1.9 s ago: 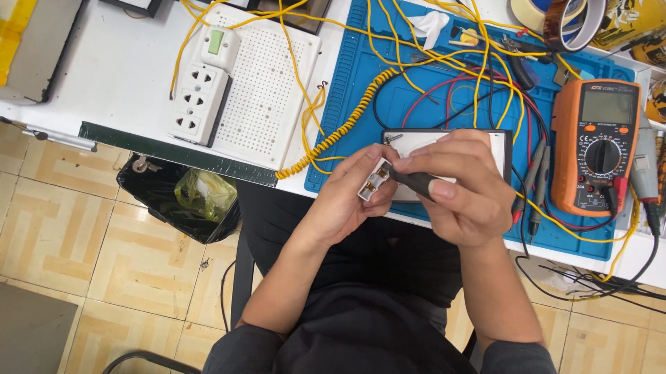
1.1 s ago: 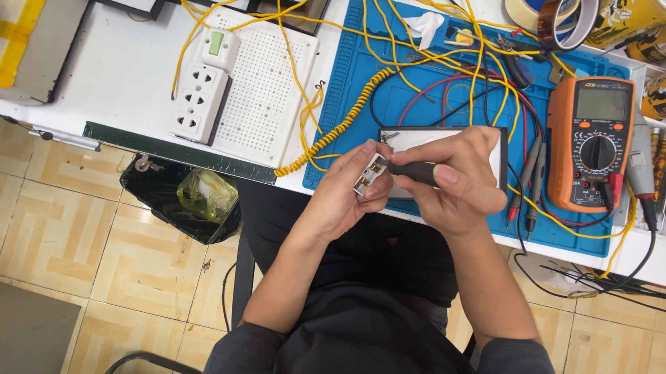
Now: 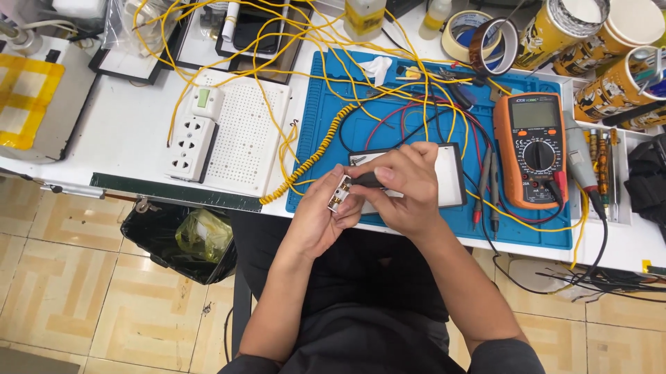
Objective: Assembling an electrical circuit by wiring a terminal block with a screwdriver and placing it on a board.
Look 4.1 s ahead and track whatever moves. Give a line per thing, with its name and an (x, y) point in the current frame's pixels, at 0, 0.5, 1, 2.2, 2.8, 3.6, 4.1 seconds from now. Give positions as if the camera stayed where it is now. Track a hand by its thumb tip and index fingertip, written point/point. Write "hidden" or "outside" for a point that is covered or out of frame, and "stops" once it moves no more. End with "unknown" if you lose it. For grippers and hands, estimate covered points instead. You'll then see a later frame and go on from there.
black-handled screwdriver: (369, 180) (389, 182) (365, 198) (377, 220) (422, 209) (504, 189) (468, 93)
white terminal block with brass contacts: (340, 193) (339, 194) (343, 194) (338, 184) (338, 182) (336, 195) (394, 131)
left hand: (341, 168)/(363, 169) (339, 166)/(360, 176) (337, 167)/(358, 175) (327, 165)/(347, 170) (330, 164)/(349, 171) (330, 166)/(350, 175) (407, 146)/(400, 115)
right hand: (349, 184)/(367, 168) (373, 192)/(419, 169) (346, 219)/(366, 197) (342, 220)/(331, 225) (332, 221)/(344, 203) (420, 196)/(487, 153) (451, 114)/(448, 94)

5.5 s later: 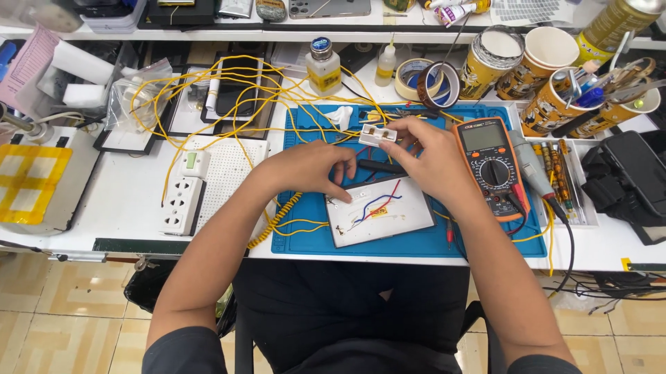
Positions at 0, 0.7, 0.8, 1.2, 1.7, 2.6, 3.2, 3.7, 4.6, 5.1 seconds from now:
white terminal block with brass contacts: (378, 135) (364, 154) (362, 152) (346, 118) (341, 112) (342, 113) (342, 110) (345, 116) (358, 132) (358, 136)
small brass terminal piece: (339, 230) (339, 230) (339, 230) (339, 230) (338, 225) (336, 215) (332, 213) (336, 217) (404, 126) (381, 137)
left hand: (350, 203)/(347, 180) (350, 180)/(358, 128) (355, 176)/(361, 135) (341, 127)/(340, 112) (340, 121)/(335, 105) (340, 122)/(334, 108) (339, 119)/(332, 104) (344, 126)/(339, 108) (353, 134)/(358, 122) (357, 145)/(357, 126)
right hand: (387, 145)/(388, 129) (371, 162)/(368, 144) (370, 161)/(368, 142) (362, 182)/(364, 176) (336, 222)/(320, 216) (340, 207)/(338, 207) (342, 205)/(328, 196) (335, 217)/(334, 217) (408, 129)/(408, 123) (383, 143)/(386, 130)

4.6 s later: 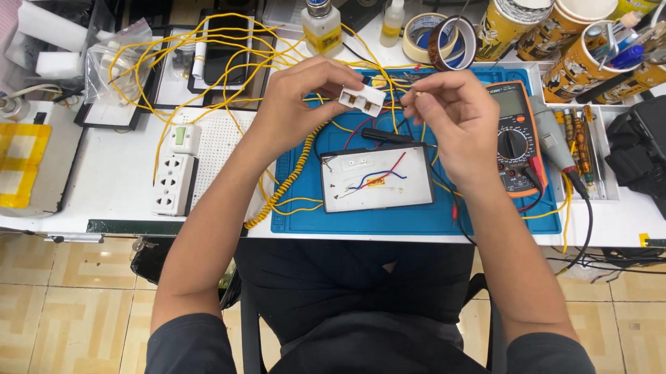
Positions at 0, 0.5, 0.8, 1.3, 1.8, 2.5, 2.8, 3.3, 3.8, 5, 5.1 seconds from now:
white terminal block with brass contacts: (362, 100) (362, 104) (368, 154) (379, 175) stops
flat white terminal block cover: (356, 163) (356, 163) (355, 163) (355, 163) (355, 146) (365, 131) (367, 140) (367, 141) (364, 136) (351, 125) (352, 124)
small brass terminal piece: (414, 92) (387, 105) (413, 83) (397, 92) (388, 101) (371, 121) (369, 127) stops
left hand: (356, 103)/(361, 89) (360, 115)/(361, 93) (367, 167)/(366, 149) (353, 178)/(346, 157) (351, 149)/(351, 141) (357, 135)/(361, 123) (360, 141)/(363, 129) (361, 141)/(360, 129) (358, 136)/(354, 127) (359, 133)/(359, 112) (359, 132)/(362, 112)
right hand: (419, 95)/(419, 88) (390, 112)/(393, 97) (422, 85)/(419, 79) (407, 92)/(398, 87) (395, 106)/(390, 93) (377, 121)/(376, 111) (370, 127)/(370, 118) stops

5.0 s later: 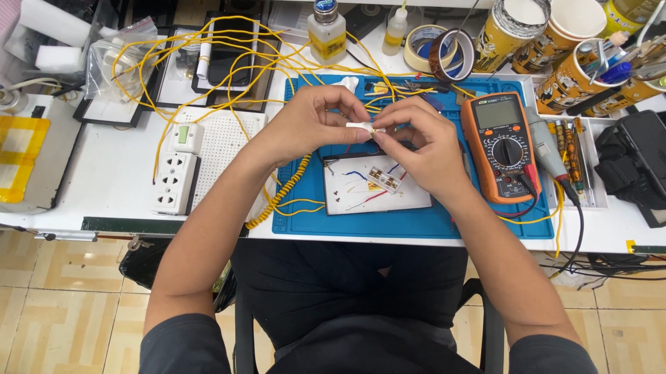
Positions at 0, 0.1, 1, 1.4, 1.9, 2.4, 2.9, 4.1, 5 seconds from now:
black-handled screwdriver: hidden hidden (381, 141) (403, 104) (356, 194) (342, 209) (359, 174) (419, 90) (414, 96)
flat white terminal block cover: (360, 128) (361, 127) (353, 111) (344, 104) (335, 92) (334, 89) (330, 90) (348, 93) (356, 105)
small brass terminal piece: (373, 131) (373, 130) (357, 108) (350, 99) hidden hidden hidden (358, 94) (367, 106)
left hand: (368, 137)/(368, 116) (368, 136)/(371, 116) (357, 116)/(358, 106) (354, 106)/(352, 99) (344, 95)/(343, 84) (343, 93)/(341, 82) (341, 91)/(340, 81) (358, 99)/(358, 88) (369, 114)/(369, 99)
right hand: (374, 135)/(375, 122) (375, 134)/(376, 121) (386, 142)/(379, 134) (402, 111)/(408, 98) (351, 200)/(343, 190) (349, 192)/(339, 197) (366, 176)/(338, 170) (391, 83)/(381, 83) (374, 103)/(375, 100)

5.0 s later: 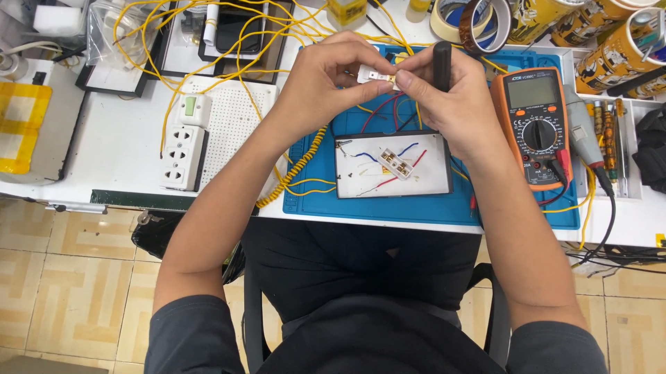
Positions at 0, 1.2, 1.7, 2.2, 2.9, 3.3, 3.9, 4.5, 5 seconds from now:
black-handled screwdriver: (442, 68) (440, 69) (439, 69) (442, 68) (357, 143) (347, 145) (348, 153) (464, 69) (428, 85)
flat white terminal block cover: (378, 77) (377, 79) (376, 80) (365, 68) (354, 57) (355, 59) (359, 57) (373, 79) (379, 90)
small brass terminal piece: (390, 78) (389, 80) (388, 80) (374, 66) (363, 54) (363, 56) (373, 67) (383, 78) (381, 80)
left hand: (392, 88)/(393, 70) (391, 86)/(393, 73) (390, 91)/(393, 70) (375, 76)/(374, 60) (366, 63)/(363, 48) (366, 65)/(364, 52) (369, 66)/(367, 53) (383, 89)/(383, 75) (386, 108)/(392, 78)
right hand: (397, 75)/(399, 72) (396, 75)/(397, 73) (394, 76)/(397, 72) (414, 55)/(403, 59) (357, 150)/(341, 138) (349, 155)/(338, 134) (348, 161)/(346, 143) (419, 69)/(412, 61) (384, 88)/(385, 72)

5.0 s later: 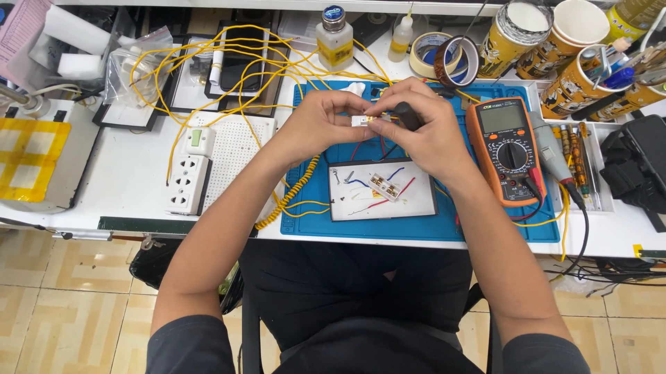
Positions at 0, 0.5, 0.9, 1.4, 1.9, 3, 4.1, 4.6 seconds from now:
black-handled screwdriver: (408, 116) (399, 115) (408, 111) (403, 117) (407, 113) (355, 183) (345, 178) (342, 179)
flat white terminal block cover: (366, 122) (362, 121) (367, 119) (364, 121) (366, 121) (357, 109) stops
small brass terminal piece: (369, 113) (367, 115) (367, 117) (365, 118) (363, 119) (350, 108) stops
left hand: (374, 136)/(378, 111) (371, 139)/(377, 105) (370, 134)/(374, 96) (370, 138)/(373, 93) (369, 137)/(371, 95) (363, 125)/(362, 97) stops
right hand: (371, 119)/(371, 106) (367, 120)/(365, 106) (373, 108)/(371, 101) (369, 122)/(367, 108) (373, 114)/(373, 103) (342, 190)/(342, 176) (337, 185)/(338, 171) (341, 187)/(338, 168)

